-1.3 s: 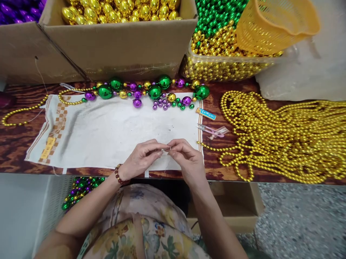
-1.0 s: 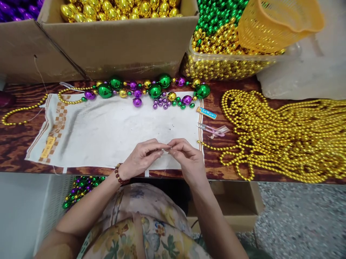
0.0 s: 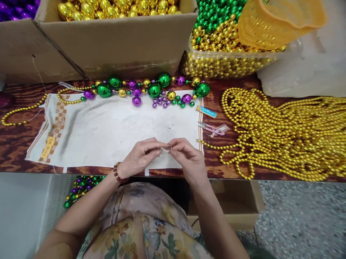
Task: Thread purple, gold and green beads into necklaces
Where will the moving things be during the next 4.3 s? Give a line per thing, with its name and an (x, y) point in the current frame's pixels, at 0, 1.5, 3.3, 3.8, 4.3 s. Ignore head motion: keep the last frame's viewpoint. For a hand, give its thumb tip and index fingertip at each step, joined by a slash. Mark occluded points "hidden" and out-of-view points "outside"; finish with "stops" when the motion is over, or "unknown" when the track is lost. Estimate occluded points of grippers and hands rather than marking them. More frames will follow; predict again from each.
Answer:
long beading needle: (163, 149) (162, 151) (147, 130) (122, 105) hidden
thin white thread: (170, 147) (168, 149) (222, 152) (173, 165) hidden
left hand: (163, 151)/(171, 148) (163, 151)/(171, 150) (143, 137)/(153, 132) (96, 121)/(132, 97) (171, 172)/(176, 170)

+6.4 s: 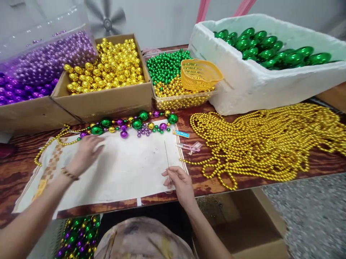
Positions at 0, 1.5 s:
long beading needle: (167, 160) (145, 155)
left hand: (104, 144)/(105, 141) (130, 135)/(130, 134)
right hand: (168, 170)/(167, 171) (154, 169)/(151, 169)

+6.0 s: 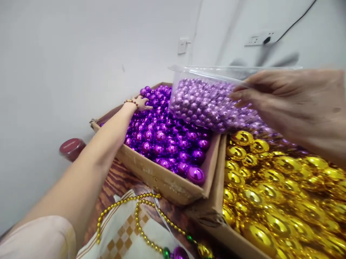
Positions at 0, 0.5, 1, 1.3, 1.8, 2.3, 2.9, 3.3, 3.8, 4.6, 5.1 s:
clear tub of lilac beads: (230, 104) (227, 103) (232, 103) (252, 102) (224, 105) stops
right hand: (237, 86)/(231, 93) (236, 89)/(230, 90) (226, 92)/(222, 91) (219, 98)/(215, 96) unknown

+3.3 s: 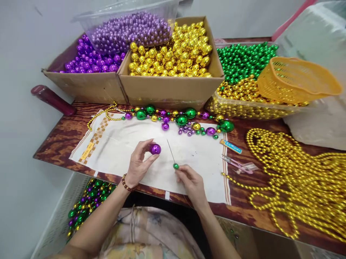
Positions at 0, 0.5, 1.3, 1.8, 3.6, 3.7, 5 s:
long beading needle: (172, 153) (162, 161) (161, 161) (168, 162) (205, 166) (201, 164) (191, 157)
small green bead: (176, 166) (167, 175) (166, 174) (168, 169) (203, 178) (201, 178) (200, 175)
large purple bead: (155, 150) (152, 135) (151, 134) (166, 147) (205, 172) (202, 171) (197, 162)
left hand: (157, 155)/(154, 140) (151, 136)/(151, 129) (150, 133)/(151, 129) (167, 151)/(164, 139) (259, 67)/(260, 67) (255, 81)/(255, 81) (192, 131)/(192, 128)
right hand: (177, 170)/(176, 172) (170, 180)/(167, 185) (168, 178)/(166, 182) (169, 172)/(166, 176) (201, 179)/(199, 181) (201, 180)/(198, 182) (204, 180)/(199, 184)

